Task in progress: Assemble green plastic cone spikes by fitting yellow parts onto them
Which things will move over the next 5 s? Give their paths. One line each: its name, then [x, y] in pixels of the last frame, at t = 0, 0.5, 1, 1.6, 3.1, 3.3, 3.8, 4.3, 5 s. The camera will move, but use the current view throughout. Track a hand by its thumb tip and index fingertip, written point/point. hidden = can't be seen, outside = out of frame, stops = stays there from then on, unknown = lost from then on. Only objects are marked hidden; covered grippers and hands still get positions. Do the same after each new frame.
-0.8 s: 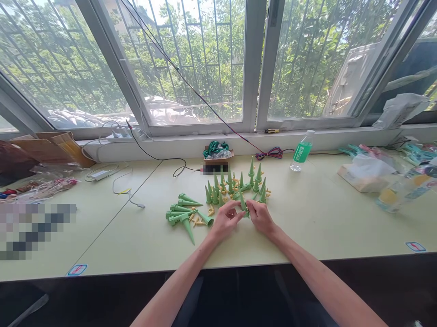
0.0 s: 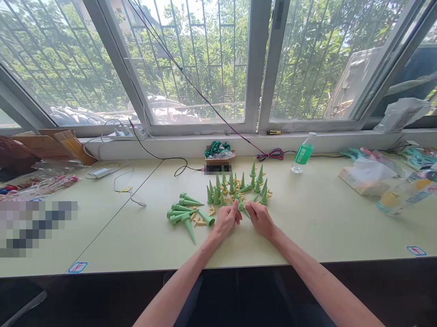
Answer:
left hand: [238, 201]/[241, 222] [243, 206]/[242, 218] [246, 211]/[245, 210] [246, 211]/[247, 204] [248, 216]/[247, 214] [249, 219]/[248, 210] [248, 212]/[246, 210] [248, 213]/[247, 211] [240, 202]/[241, 219]

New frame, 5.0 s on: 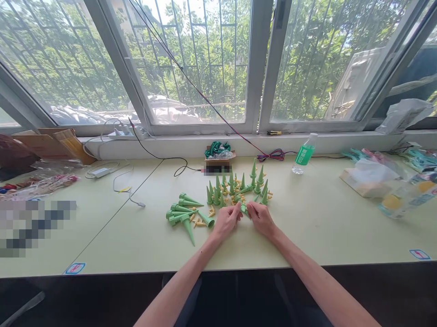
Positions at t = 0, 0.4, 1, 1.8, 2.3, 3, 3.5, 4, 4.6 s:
left hand: [240, 204]/[241, 220] [242, 205]/[241, 220] [243, 207]/[240, 218] [246, 212]/[242, 209] [245, 208]/[242, 207] [245, 210]/[243, 208] [245, 210]/[243, 206] [237, 201]/[244, 220] [243, 208]/[243, 214]

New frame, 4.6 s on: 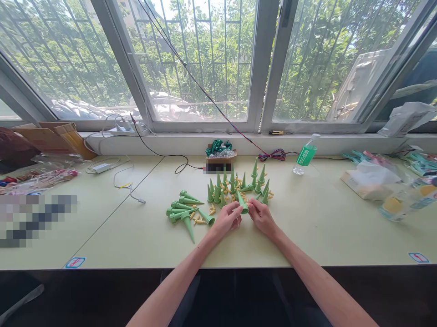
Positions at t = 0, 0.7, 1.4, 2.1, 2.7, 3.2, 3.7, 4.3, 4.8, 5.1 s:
yellow plastic valve body: hidden hidden [250, 213] [248, 214] [248, 214] [249, 213] [247, 207] [245, 209] stops
left hand: [243, 206]/[243, 213] [249, 215]/[249, 205] [247, 212]/[249, 200] [245, 218]/[251, 212] [246, 217]/[251, 212] [247, 215]/[251, 205] [247, 210]/[246, 203] [244, 212]/[239, 212] [246, 211]/[239, 210] [243, 208]/[239, 210]
right hand: [249, 204]/[250, 213] [249, 203]/[255, 213] [243, 212]/[252, 218] [243, 213]/[251, 221] [244, 214]/[251, 220] [243, 213]/[252, 220] [255, 200]/[255, 210] [257, 197]/[256, 199] [255, 203]/[259, 209] [256, 207]/[258, 211]

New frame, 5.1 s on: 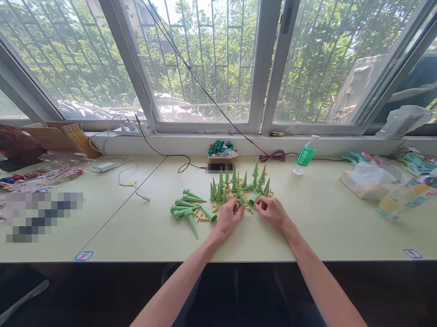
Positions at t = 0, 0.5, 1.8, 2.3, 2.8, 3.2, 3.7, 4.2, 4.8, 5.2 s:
right hand: [257, 205]/[259, 209] [254, 208]/[257, 212] [255, 198]/[256, 199] [254, 198]/[254, 200] [251, 201]/[252, 202] [249, 203]/[249, 203] [248, 204]/[247, 203] [248, 204]/[248, 207] [247, 204]/[248, 210] [246, 207]/[247, 206]

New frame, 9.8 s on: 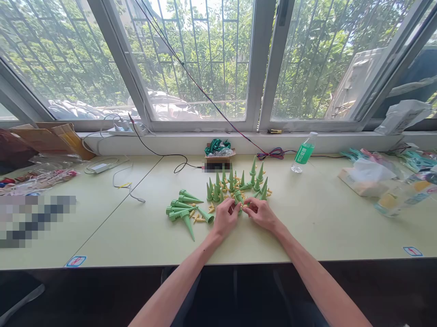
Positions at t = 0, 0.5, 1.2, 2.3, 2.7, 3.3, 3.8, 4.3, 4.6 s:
right hand: [243, 208]/[243, 206] [243, 208]/[243, 208] [243, 207]/[246, 213] [245, 208]/[247, 214] [244, 208]/[246, 213] [245, 207]/[247, 214] stops

